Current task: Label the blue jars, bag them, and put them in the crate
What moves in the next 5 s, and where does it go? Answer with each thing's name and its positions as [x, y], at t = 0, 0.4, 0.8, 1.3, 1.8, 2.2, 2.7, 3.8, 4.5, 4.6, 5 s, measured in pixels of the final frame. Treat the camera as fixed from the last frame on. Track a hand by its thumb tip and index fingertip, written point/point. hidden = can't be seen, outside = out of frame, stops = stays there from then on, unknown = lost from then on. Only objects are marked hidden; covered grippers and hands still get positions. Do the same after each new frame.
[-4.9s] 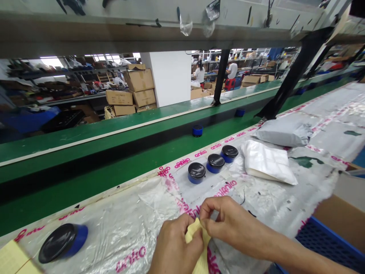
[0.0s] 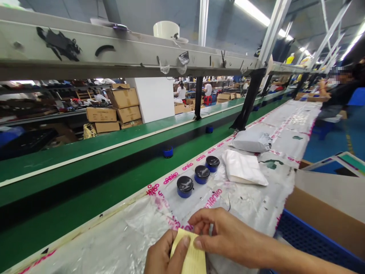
yellow label sheet: [191, 255] [195, 259] [196, 262] [195, 267] [188, 258] [183, 252] stops
right hand: [198, 244]/[191, 232] [201, 237]/[193, 241] [203, 240]/[196, 245] [201, 240]/[193, 244] [191, 181]/[193, 183] [190, 182]/[189, 184] [189, 184]/[191, 187] [189, 185]/[191, 189] stops

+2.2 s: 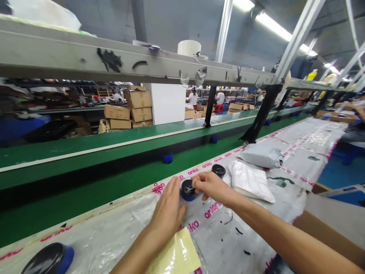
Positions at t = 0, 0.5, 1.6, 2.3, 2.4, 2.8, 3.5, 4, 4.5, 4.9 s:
left hand: [182, 206]/[181, 180] [191, 200]/[186, 184] [190, 200]/[186, 184] [190, 200]/[186, 185] [190, 200]/[185, 185] [190, 200]/[185, 184] [191, 198]/[186, 184] [190, 196]/[186, 184] [189, 196]/[184, 181] [181, 198]/[180, 181]
right hand: [194, 185]/[194, 187] [193, 187]/[195, 190] [193, 188]/[195, 192] [193, 188]/[193, 193] [193, 189]/[193, 193] [193, 188]/[192, 192] [195, 180]/[192, 176] [203, 196]/[192, 178] [219, 194]/[211, 183] [218, 204]/[210, 195]

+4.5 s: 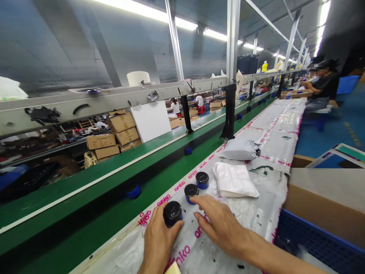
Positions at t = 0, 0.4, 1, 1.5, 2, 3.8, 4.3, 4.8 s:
blue jar with black lid: [133, 191] [133, 191] [128, 198] [123, 225] [137, 258] [190, 247] stops
blue jar with black lid: [188, 150] [188, 150] [188, 150] [188, 150] [188, 150] [188, 150] [173, 157] [172, 183]
left hand: [176, 220]/[169, 204] [163, 229]/[160, 208] [131, 200]/[125, 188] [122, 220]/[128, 213] [140, 250]/[142, 237] unknown
right hand: [199, 213]/[190, 202] [201, 224]/[192, 216] [190, 233]/[181, 231] [185, 256]/[181, 256] outside [190, 207]/[187, 204] [170, 156]/[172, 154] [174, 171]/[168, 183]

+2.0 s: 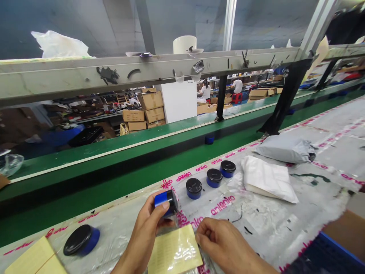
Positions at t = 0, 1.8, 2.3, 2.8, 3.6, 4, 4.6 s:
yellow label sheet: [176, 251] hidden hidden hidden hidden hidden [179, 269]
blue jar with black lid: [165, 203] [208, 214] [208, 214] [208, 214] [185, 206] [188, 212] [200, 219]
blue jar with black lid: [209, 139] [209, 139] [200, 138] [202, 158] [220, 196] stops
right hand: [201, 237]/[199, 243] [215, 183]/[211, 180] [196, 136]/[198, 135] [204, 148]/[196, 157] [222, 204]/[217, 182] [216, 211]/[210, 210] [209, 229]/[199, 206]

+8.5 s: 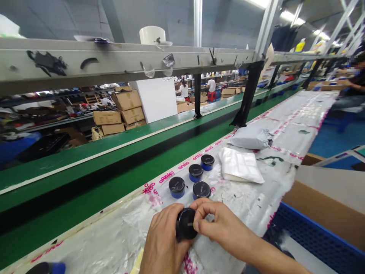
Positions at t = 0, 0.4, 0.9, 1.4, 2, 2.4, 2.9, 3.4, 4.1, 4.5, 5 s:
blue jar with black lid: [186, 225] [187, 225] [187, 226] [186, 223] [184, 221] [186, 221] hidden hidden [193, 209] [195, 211] [194, 212]
clear plastic bag: hidden hidden hidden hidden hidden hidden [252, 155] [244, 159] [238, 174] [236, 175] [239, 178]
left hand: [188, 231]/[186, 209] [187, 231]/[187, 210] [186, 233]/[184, 209] [185, 229]/[183, 208] [186, 228]/[180, 206] [187, 227]/[179, 206] unknown
right hand: [198, 225]/[198, 230] [199, 226]/[197, 232] [199, 226]/[196, 230] [199, 224]/[194, 228] [194, 213]/[196, 212] [190, 219]/[193, 208] [228, 188]/[222, 187] [231, 177]/[229, 173] [232, 165]/[230, 169] [233, 163]/[231, 168] [234, 167]/[228, 173]

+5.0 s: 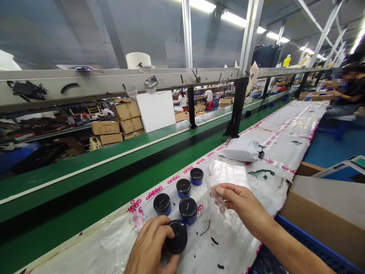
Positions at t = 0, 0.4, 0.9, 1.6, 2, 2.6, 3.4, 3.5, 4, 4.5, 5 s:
blue jar with black lid: [176, 237] [174, 239] [174, 239] [174, 239] [174, 239] [174, 239] [172, 233] [171, 231] [166, 241] [169, 235] [163, 243]
clear plastic bag: [220, 199] [189, 210] [172, 223] [165, 216] [164, 208] [166, 227] [170, 232] [169, 232] [165, 242] [166, 236] [158, 247]
clear plastic bag: [123, 239] [123, 239] [123, 239] [123, 239] [123, 239] [123, 239] [123, 239] [123, 239] [123, 239] [124, 235] [125, 231]
left hand: [166, 253]/[175, 237] [192, 236]/[183, 219] [160, 227]/[155, 235] [159, 217]/[162, 211] [155, 215]/[155, 212] [152, 244]/[159, 246] [162, 246]/[163, 253] [162, 238]/[161, 246] [153, 236]/[159, 232] [140, 221]/[147, 226] [124, 225]/[123, 231]
right hand: [216, 187]/[212, 193] [188, 214]/[195, 214] [189, 212]/[191, 214] [186, 228]/[170, 217] [180, 209]/[174, 210] [186, 229]/[183, 235] [189, 241]/[185, 250] [187, 241]/[184, 247] [189, 222]/[181, 219] [179, 247]/[170, 248] [182, 244]/[176, 250]

